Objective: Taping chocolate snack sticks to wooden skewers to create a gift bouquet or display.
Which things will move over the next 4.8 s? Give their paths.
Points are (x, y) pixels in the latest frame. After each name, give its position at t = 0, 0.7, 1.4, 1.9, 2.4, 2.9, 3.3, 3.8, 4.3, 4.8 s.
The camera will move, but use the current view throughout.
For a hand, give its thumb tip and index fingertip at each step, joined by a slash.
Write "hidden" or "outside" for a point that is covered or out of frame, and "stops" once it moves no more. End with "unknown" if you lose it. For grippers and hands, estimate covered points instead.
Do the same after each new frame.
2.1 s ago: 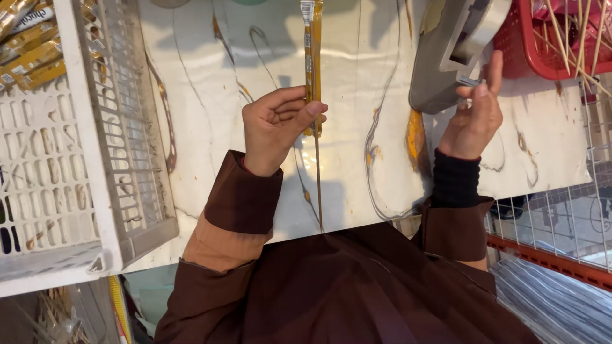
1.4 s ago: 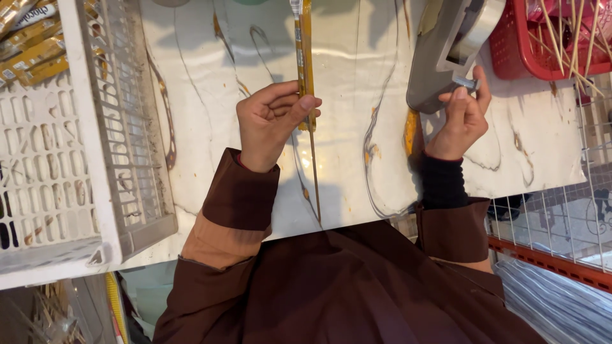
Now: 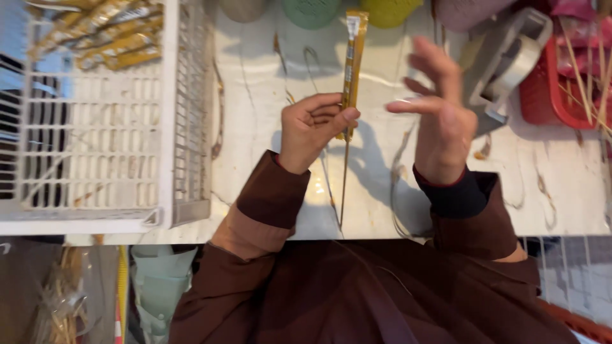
gold Chocolatos snack stick: (352, 75) (356, 73) (354, 74) (351, 76) (352, 78) (368, 88) (371, 93) (362, 90) (360, 86) (350, 94)
wooden skewer: (347, 143) (350, 137) (349, 136) (349, 137) (345, 137) (357, 142) (360, 145) (354, 143) (352, 140) (347, 143)
piece of clear tape: (405, 101) (362, 88) (355, 88) (352, 90) (350, 93) hidden hidden hidden hidden hidden
left hand: (351, 114)/(350, 99) (353, 120)/(353, 99) (349, 118)/(350, 99) (350, 123)/(348, 104) (347, 114)/(348, 104) (359, 128)/(360, 120) (364, 132)/(365, 125) (355, 126)/(358, 117) (356, 124)/(356, 115) (336, 106)/(353, 96)
right hand: (450, 112)/(394, 117) (412, 79)/(352, 102) (379, 103)/(343, 90) (377, 107)/(341, 92) (379, 110)/(343, 93) (388, 129)/(356, 91) (390, 135)/(361, 89) (363, 124)/(355, 69) (356, 107)/(356, 67) (350, 105)/(348, 73)

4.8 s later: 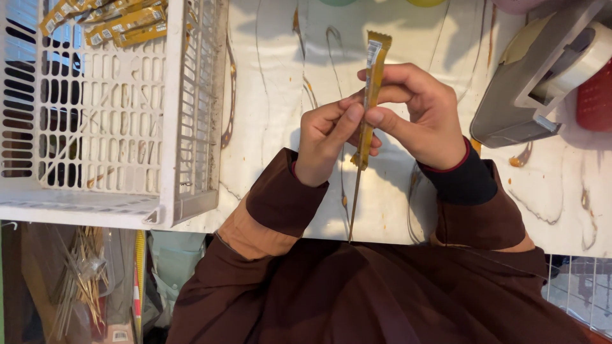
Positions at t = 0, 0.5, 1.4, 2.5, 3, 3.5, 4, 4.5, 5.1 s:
gold Chocolatos snack stick: (370, 98) (385, 93) (397, 84) (397, 58) (518, 71) outside outside outside hidden
wooden skewer: (362, 153) (372, 153) (373, 111) (353, 138) (423, 136) outside outside outside hidden
left hand: (354, 110)/(374, 97) (368, 125)/(380, 120) (357, 114)/(370, 95) (361, 125)/(365, 111) (401, 152)/(409, 135) (392, 125)/(399, 109) (382, 107)/(387, 91) (387, 111)/(394, 101) (320, 69)/(330, 57)
right hand: (368, 113)/(369, 75) (393, 91)/(382, 70) (393, 89)/(415, 52) (369, 109)/(375, 82) (461, 118)/(453, 87) outside outside outside (352, 156)/(331, 103)

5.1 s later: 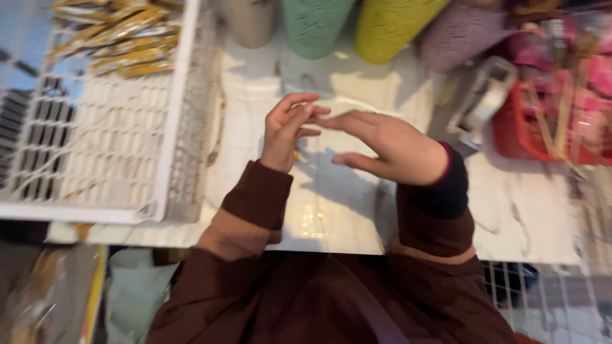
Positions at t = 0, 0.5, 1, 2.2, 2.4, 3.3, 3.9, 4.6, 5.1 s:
gold Chocolatos snack stick: (145, 69) (145, 69) (145, 69) (134, 96) (128, 86) (298, 109) (303, 110) (305, 111) (296, 114)
left hand: (308, 106)/(315, 98) (302, 111)/(309, 105) (214, 136)/(205, 123) (178, 173)/(128, 163) (188, 163)/(134, 152) (295, 142)/(295, 125) (302, 155)/(303, 125) (296, 151)/(300, 125) (296, 149)/(296, 127)
right hand: (336, 164)/(320, 123) (313, 149)/(302, 119) (198, 109)/(188, 99) (145, 90)/(135, 87) (153, 87)/(145, 74) (302, 111)/(297, 84) (306, 95)/(297, 85) (306, 116)/(306, 88) (301, 106)/(297, 88)

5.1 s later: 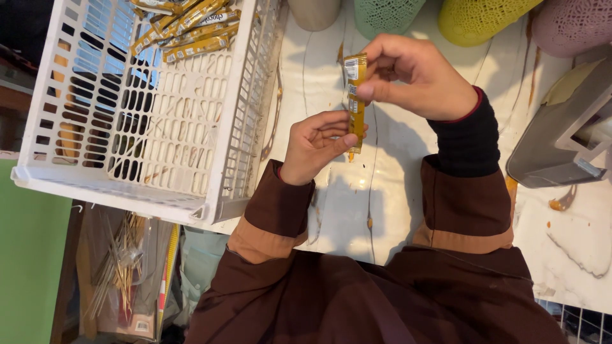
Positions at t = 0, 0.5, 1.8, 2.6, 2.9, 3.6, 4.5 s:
gold Chocolatos snack stick: (356, 101) (353, 100) (294, 79) (286, 82) (294, 80) (313, 72) (314, 67)
wooden skewer: hidden hidden hidden hidden (334, 57) (331, 110) (332, 124)
left hand: (351, 140)/(354, 114) (349, 138)/(351, 114) (302, 97)/(301, 90) (295, 98)/(294, 89) (297, 98)/(298, 84) (320, 98)/(319, 79) (324, 99)/(320, 75)

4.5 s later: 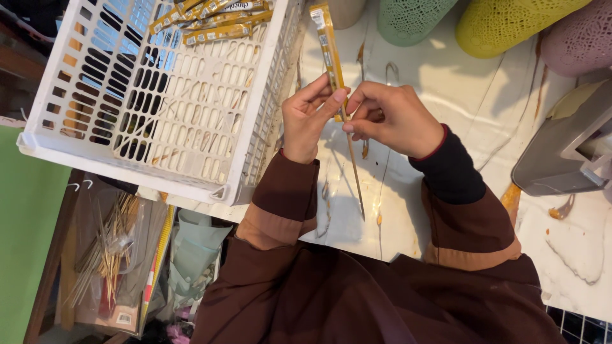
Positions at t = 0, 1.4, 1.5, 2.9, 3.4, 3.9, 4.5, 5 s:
gold Chocolatos snack stick: (331, 62) (398, 98) (399, 99) (414, 105) stops
wooden skewer: (345, 119) (387, 163) (391, 163) (406, 163) (406, 165) (405, 163) (406, 163) (406, 157)
left hand: (339, 95)/(336, 71) (396, 136)/(402, 115) (399, 134)/(405, 112) (414, 138)/(416, 116) stops
right hand: (349, 124)/(356, 114) (604, 138)/(610, 130) outside (583, 174)/(602, 183) (582, 192)/(578, 186) (606, 191)/(572, 194) (604, 183)/(572, 187) (601, 186)/(566, 192)

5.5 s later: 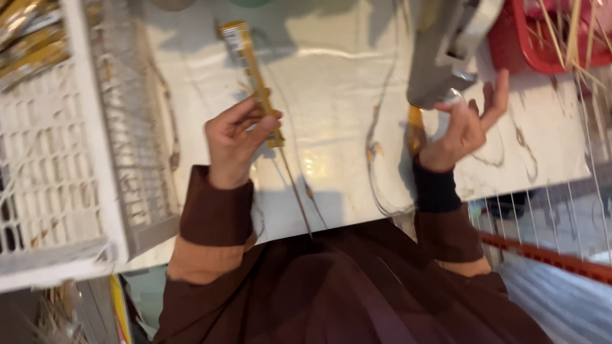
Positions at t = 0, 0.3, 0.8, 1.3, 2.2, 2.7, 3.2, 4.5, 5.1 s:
gold Chocolatos snack stick: (254, 84) (256, 88) (242, 90) (243, 89) (251, 101) (264, 106) (248, 106) stops
wooden skewer: (279, 145) (277, 150) (271, 148) (265, 152) (263, 163) (270, 167) (262, 165) (269, 165) (270, 167)
piece of clear tape: (451, 97) (329, 114) (245, 115) (241, 115) (245, 125) (265, 135) (255, 130) (258, 123) (258, 122)
left hand: (270, 123)/(264, 98) (270, 125)/(267, 101) (261, 130)/(253, 98) (255, 133)/(250, 99) (255, 144)/(262, 117) (265, 149)/(270, 124) (259, 144)/(256, 114) (263, 146)/(269, 118) (263, 144)/(269, 116)
right hand: (456, 106)/(431, 112) (383, 114)/(332, 121) (300, 82)/(245, 123) (280, 119)/(237, 121) (288, 154)/(249, 115) (289, 132)/(266, 63) (264, 136)/(264, 119) (261, 117)/(268, 105) (262, 116)/(268, 105)

